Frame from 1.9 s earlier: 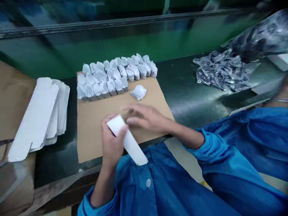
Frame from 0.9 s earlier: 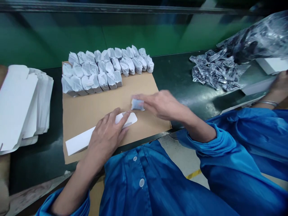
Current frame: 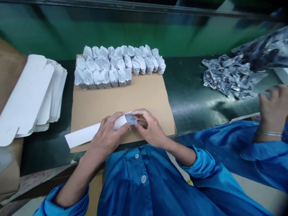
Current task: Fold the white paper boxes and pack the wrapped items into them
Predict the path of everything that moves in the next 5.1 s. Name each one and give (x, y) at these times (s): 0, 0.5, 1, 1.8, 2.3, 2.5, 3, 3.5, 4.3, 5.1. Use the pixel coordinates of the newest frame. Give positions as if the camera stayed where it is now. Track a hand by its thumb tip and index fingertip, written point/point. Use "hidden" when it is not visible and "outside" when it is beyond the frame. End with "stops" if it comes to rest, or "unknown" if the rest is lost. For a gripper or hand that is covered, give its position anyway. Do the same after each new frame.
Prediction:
white paper box: (99, 131) (107, 126) (98, 124) (190, 99) (190, 99) (190, 99) hidden hidden hidden hidden
white paper box: (26, 99) (26, 99) (26, 99) (24, 101) (110, 101) (128, 113) (140, 129) (138, 126) (113, 139) (117, 146)
white paper box: hidden hidden hidden hidden (99, 104) (116, 118) (99, 115) stops
small item in white wrapping: (131, 119) (122, 117) (110, 115) hidden hidden hidden hidden hidden hidden hidden
left hand: (121, 128)/(130, 124) (127, 120)/(132, 112) (100, 132)/(92, 116) (37, 117)/(36, 107) (114, 130)/(111, 124) (115, 126)/(110, 112) (104, 126)/(107, 114) (110, 128)/(109, 124) (125, 126)/(107, 108) (128, 132)/(117, 120)
right hand: (135, 122)/(129, 114) (122, 120)/(122, 100) (120, 118)/(120, 102) unknown

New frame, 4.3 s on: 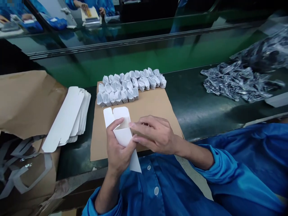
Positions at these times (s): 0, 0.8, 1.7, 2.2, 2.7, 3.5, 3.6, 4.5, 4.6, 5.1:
white paper box: (127, 144) (131, 151) (132, 141) (132, 138) (131, 128) (130, 132) (129, 133) (122, 134) (119, 136) (192, 105)
white paper box: (117, 120) (117, 120) (117, 120) (117, 120) (117, 120) (117, 120) (117, 120) (117, 120) (117, 120) (113, 132)
small item in white wrapping: (136, 94) (136, 94) (136, 94) (149, 103) (162, 106) (153, 129) (150, 128) hidden hidden hidden
left hand: (136, 133)/(122, 119) (139, 139)/(129, 129) unknown
right hand: (136, 138)/(129, 123) (130, 121)/(132, 124) (142, 106)/(134, 101) (146, 103)/(148, 102) (162, 109)/(158, 103) (156, 132)/(149, 126) (153, 130)/(147, 125) (146, 130)/(145, 118) (144, 128)/(143, 116) (188, 90)/(188, 86)

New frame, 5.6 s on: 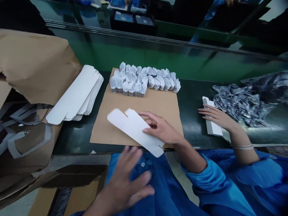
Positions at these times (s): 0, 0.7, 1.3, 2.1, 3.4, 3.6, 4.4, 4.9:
white paper box: (136, 131) (149, 135) (158, 104) (142, 138) (138, 132) (135, 130) (126, 127) (126, 128)
small item in white wrapping: (142, 90) (142, 90) (142, 90) (142, 90) (144, 93) (152, 106) (161, 104) (147, 127)
small item in white wrapping: (137, 89) (137, 89) (137, 89) (137, 89) (139, 91) (142, 98) stops
left hand: (145, 175)/(144, 162) (127, 138)/(131, 130) (133, 137)/(118, 108) (146, 132)/(144, 123) (125, 122)/(130, 110) (132, 136)/(141, 127) (139, 132)/(144, 135) (135, 134)/(144, 136)
right hand: (139, 131)/(134, 116) (147, 142)/(144, 123) (158, 120)/(164, 106) (150, 115)/(149, 118) (146, 94)/(143, 94) (150, 102)/(150, 100) (164, 109)/(163, 100) (152, 132)/(148, 125)

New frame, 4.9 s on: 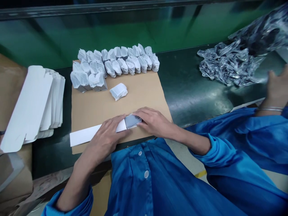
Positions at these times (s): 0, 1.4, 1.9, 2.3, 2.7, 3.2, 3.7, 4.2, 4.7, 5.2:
white paper box: (103, 132) (85, 147) (87, 141) (129, 121) (173, 100) hidden hidden hidden hidden hidden
white paper box: (28, 109) (28, 109) (28, 109) (28, 101) (90, 101) (123, 131) (135, 130) (134, 132) (120, 114) (116, 146)
small item in white wrapping: (132, 121) (122, 132) (116, 125) hidden hidden hidden hidden hidden hidden hidden
left hand: (119, 133)/(129, 132) (117, 132)/(115, 126) (118, 133)/(120, 114) (33, 121)/(25, 112) (80, 131)/(73, 120) (98, 130)/(103, 127) (109, 141)/(113, 131) (108, 140)/(111, 131) (112, 146)/(80, 116) (124, 133)/(113, 122)
right hand: (137, 125)/(131, 119) (127, 135)/(120, 128) (118, 129)/(114, 115) unknown

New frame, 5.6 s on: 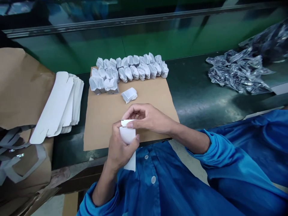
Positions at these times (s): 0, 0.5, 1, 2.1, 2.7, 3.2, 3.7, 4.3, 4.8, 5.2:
white paper box: (129, 146) (128, 145) (119, 130) (111, 134) (107, 135) (108, 135) (102, 138) (102, 143) (104, 145) (104, 144)
small item in white wrapping: (130, 95) (130, 95) (127, 97) (142, 125) (135, 122) (136, 125) (131, 126) (134, 132) (138, 136) (136, 133)
left hand: (137, 133)/(127, 123) (137, 136)/(118, 115) (99, 113)/(101, 109) (128, 133)/(137, 133) (125, 133)/(135, 129) (127, 134)/(133, 128) (125, 134)/(133, 127) (119, 139)/(118, 131) (120, 141)/(121, 133) (129, 139)/(123, 128)
right hand: (123, 126)/(125, 121) (125, 133)/(120, 129) (131, 100)/(120, 90) (148, 128)/(141, 122) (140, 126)/(135, 116) (140, 127)/(133, 123) (133, 128)/(128, 123) (133, 136)/(131, 128) (136, 138)/(133, 132) (134, 134)/(129, 128)

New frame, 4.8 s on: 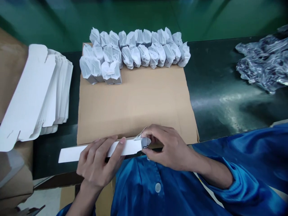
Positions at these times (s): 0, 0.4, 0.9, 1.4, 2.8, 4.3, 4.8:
white paper box: (102, 151) (102, 148) (153, 109) (227, 88) hidden hidden hidden
white paper box: (27, 97) (27, 97) (27, 97) (33, 92) (150, 140) (133, 157) (135, 161)
left hand: (122, 147)/(125, 139) (134, 145)/(127, 133) (137, 132)/(124, 101) (15, 112)/(26, 111) (119, 147)/(121, 139) (142, 149)/(133, 133) (147, 145)/(110, 124)
right hand: (144, 147)/(140, 141) (141, 141)/(136, 134) (165, 116)/(164, 88) unknown

